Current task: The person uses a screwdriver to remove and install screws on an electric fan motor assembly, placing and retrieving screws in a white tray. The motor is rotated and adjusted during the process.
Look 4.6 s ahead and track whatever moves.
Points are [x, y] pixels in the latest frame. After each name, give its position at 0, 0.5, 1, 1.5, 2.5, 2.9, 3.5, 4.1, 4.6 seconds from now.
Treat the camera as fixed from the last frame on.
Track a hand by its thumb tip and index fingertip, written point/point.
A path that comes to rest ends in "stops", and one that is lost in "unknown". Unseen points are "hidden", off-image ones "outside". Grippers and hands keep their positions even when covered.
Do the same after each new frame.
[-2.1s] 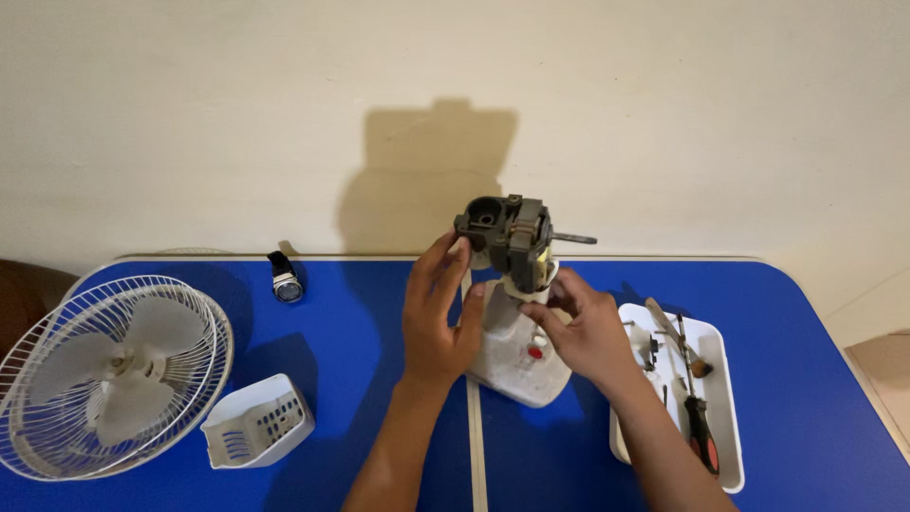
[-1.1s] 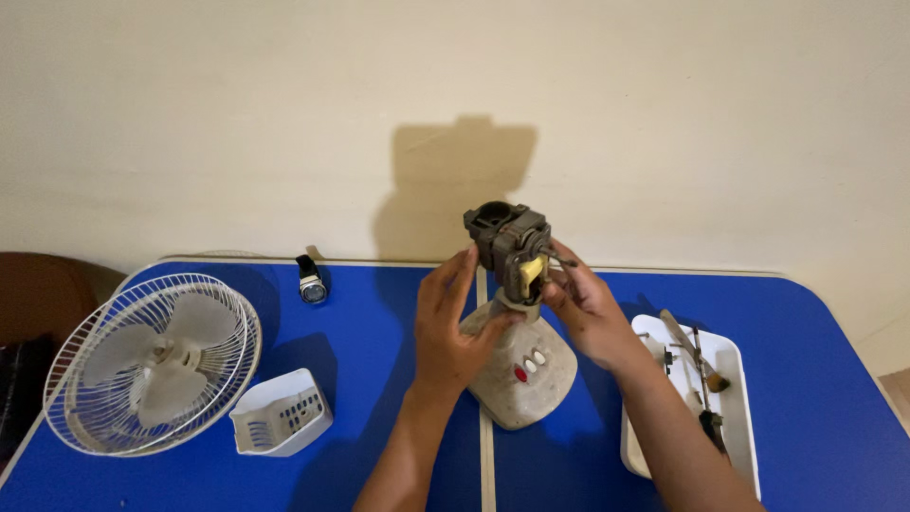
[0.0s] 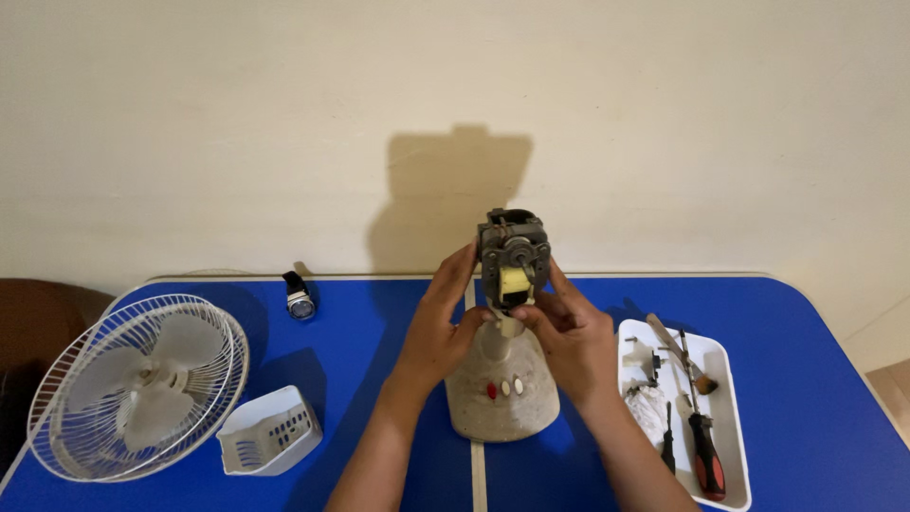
black gearbox cover with white shaft: [654, 366] [654, 366] [654, 366] [654, 366] [664, 356] [645, 367] [642, 356] [594, 295] [600, 290]
left hand: [500, 309]/[475, 240] [493, 308]/[479, 269] [593, 387]/[602, 370] [623, 383]/[630, 361] [632, 363]/[622, 328] [647, 375]/[643, 350] [596, 364]/[601, 340] [487, 267]/[480, 209] [495, 281]/[474, 214]
right hand: [522, 308]/[545, 253] [535, 315]/[541, 270] [672, 350]/[672, 327] [673, 367]/[668, 342] [676, 361]/[680, 348] [656, 371]/[660, 361] [660, 358]/[665, 346] [613, 293]/[612, 285] [622, 285]/[618, 278]

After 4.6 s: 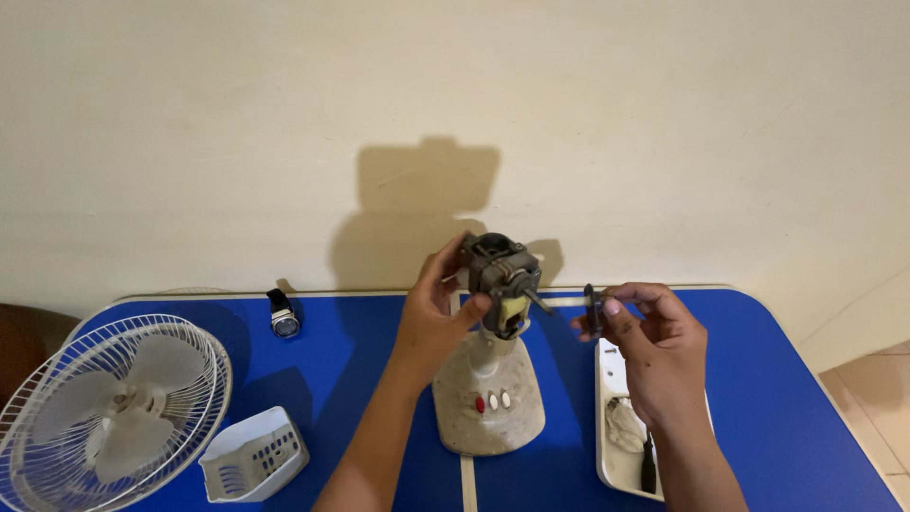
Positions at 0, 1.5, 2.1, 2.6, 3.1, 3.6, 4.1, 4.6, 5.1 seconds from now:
fan motor on its stand: [500, 310] [516, 358] [536, 375] [532, 368] [530, 368] [531, 366] [521, 367] stops
black gearbox cover with white shaft: [590, 307] [539, 299] [539, 308] [520, 306] [525, 310] [517, 315] stops
left hand: [492, 299]/[466, 232] [527, 381]/[483, 298] [539, 349]/[516, 301] [505, 319]/[498, 290] [510, 327]/[498, 308] [507, 331]/[492, 310] [499, 333]/[492, 314] stops
right hand: [610, 302]/[606, 296] [543, 291]/[560, 286] [548, 301]/[562, 291] [542, 309]/[537, 286] [543, 310]/[530, 290] [539, 312]/[523, 295] [546, 309]/[530, 289] [547, 298]/[532, 287] [546, 296]/[534, 288]

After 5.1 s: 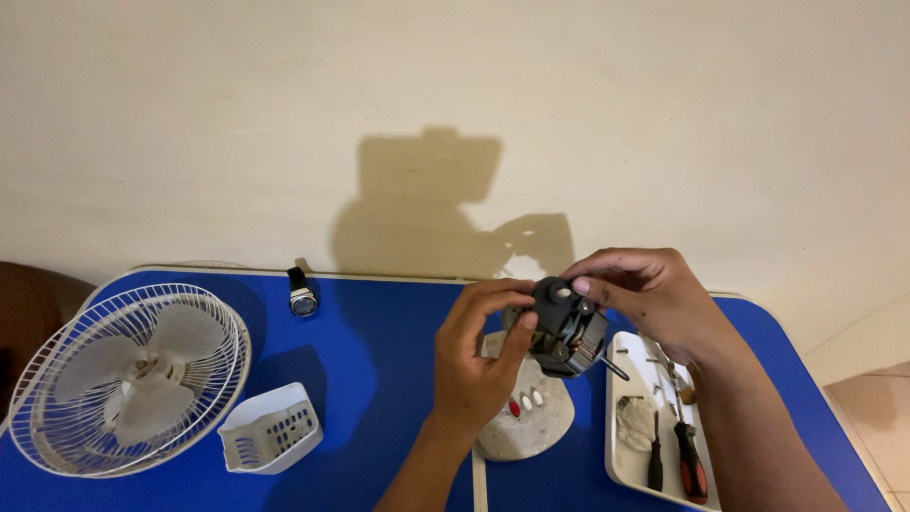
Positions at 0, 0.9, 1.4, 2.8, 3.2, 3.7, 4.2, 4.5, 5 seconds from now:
black gearbox cover with white shaft: [553, 302] [566, 299] [574, 292] [555, 296] stops
left hand: [534, 316]/[528, 297] [551, 310]/[542, 294] [562, 298]/[554, 280] [535, 306]/[532, 296] [540, 306]/[536, 288] [559, 309]/[559, 282] [554, 309]/[552, 278] [551, 307]/[538, 278] [541, 313]/[548, 286]
right hand: [580, 286]/[567, 277] [596, 304]/[592, 283] [603, 295]/[595, 270] [580, 283]/[572, 280] [583, 287]/[568, 273] [594, 294]/[582, 277] [583, 292]/[571, 285] [582, 289]/[578, 290] [583, 294]/[584, 295]

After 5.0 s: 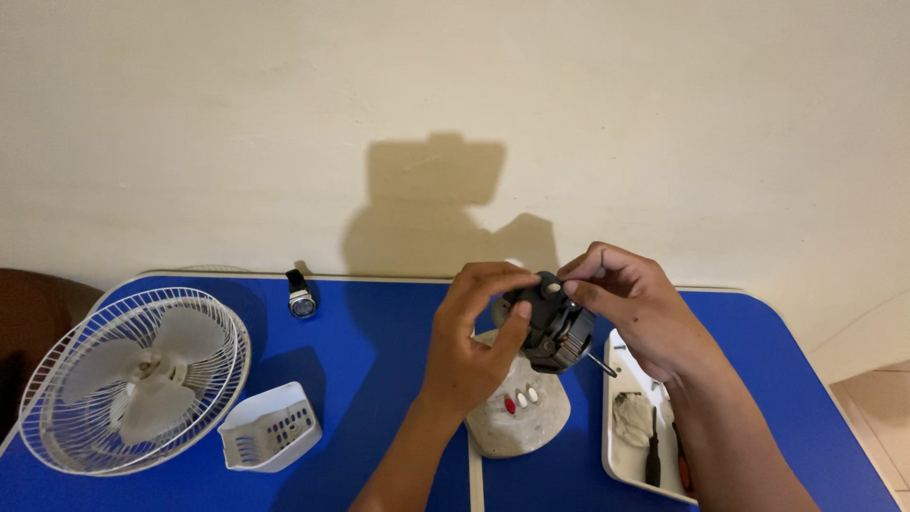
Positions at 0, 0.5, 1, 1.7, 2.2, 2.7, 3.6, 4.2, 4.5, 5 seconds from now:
fan motor on its stand: [546, 356] [548, 353] [538, 350] [540, 351] [541, 350] [541, 348] [569, 326] stops
black gearbox cover with white shaft: [545, 297] [541, 297] [531, 293] [533, 294] [532, 294] [535, 294] [570, 283] stops
red and black screwdriver: [686, 448] [686, 448] [686, 448] [686, 448] [686, 448] [686, 448] [686, 448] [686, 448] [681, 401] [754, 403]
left hand: [525, 308]/[531, 281] [508, 307]/[521, 273] [511, 307]/[517, 272] [517, 307]/[523, 275] [519, 311]/[521, 275] [519, 305]/[517, 273] [596, 401]/[597, 394] [632, 397]/[635, 375] [639, 391]/[633, 368] [648, 415]/[656, 386]
right hand: [569, 289]/[570, 290] [567, 289]/[560, 276] [554, 295]/[551, 271] [550, 302]/[553, 278] [547, 301]/[555, 283] [551, 298]/[551, 274] [677, 341]/[667, 330] [698, 402]/[699, 391] [673, 403]/[691, 379] [762, 381]/[769, 370]

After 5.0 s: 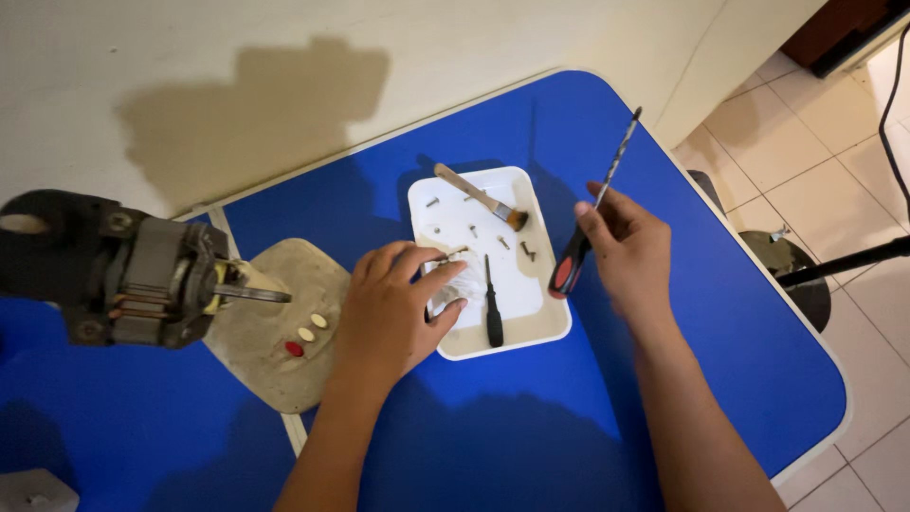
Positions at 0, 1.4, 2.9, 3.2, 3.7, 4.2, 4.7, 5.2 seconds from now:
red and black screwdriver: [586, 230] hidden hidden [544, 253] stops
wooden-handled brush: [481, 196] [481, 196] [460, 189] [504, 142] [510, 149] [476, 171] [466, 168] [466, 168]
left hand: [460, 304]/[460, 267] [467, 263]/[461, 247] [438, 247]/[426, 221] [443, 249]/[430, 221] [453, 253]/[447, 229] [454, 252]/[444, 229] [451, 251]/[444, 230] [436, 244]/[417, 213]
right hand: [581, 207]/[591, 189] [531, 256]/[525, 231] [490, 229]/[489, 199] [515, 185]/[524, 159] [518, 192]/[528, 171] [502, 218]/[498, 191] [526, 247]/[519, 235] [503, 247]/[504, 235]

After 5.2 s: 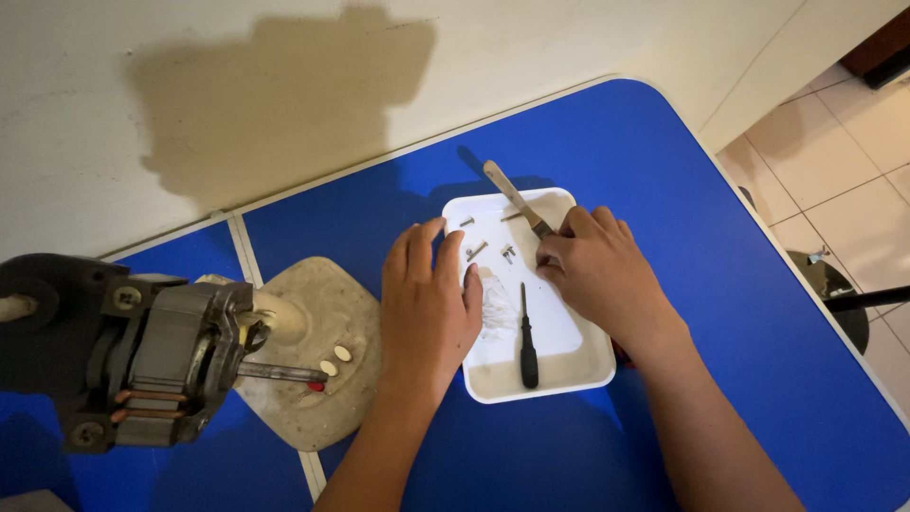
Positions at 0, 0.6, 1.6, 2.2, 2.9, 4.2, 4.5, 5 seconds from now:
small metal screw: [540, 267] [546, 217] [533, 230] [536, 236] [507, 252] [515, 241] [502, 251] [492, 258]
left hand: [474, 270]/[455, 234] [480, 275]/[472, 244] [473, 267]/[469, 241] [483, 272]/[474, 251] [483, 273]/[474, 254] [486, 276]/[477, 249] [492, 274]/[477, 246] [495, 272]/[482, 254]
right hand: [542, 273]/[544, 260] [551, 218]/[546, 201] [538, 240]/[539, 219] [541, 242]/[537, 223] [521, 262]/[516, 247] [521, 245]/[521, 230] [508, 253]/[507, 240] [503, 256]/[501, 247]

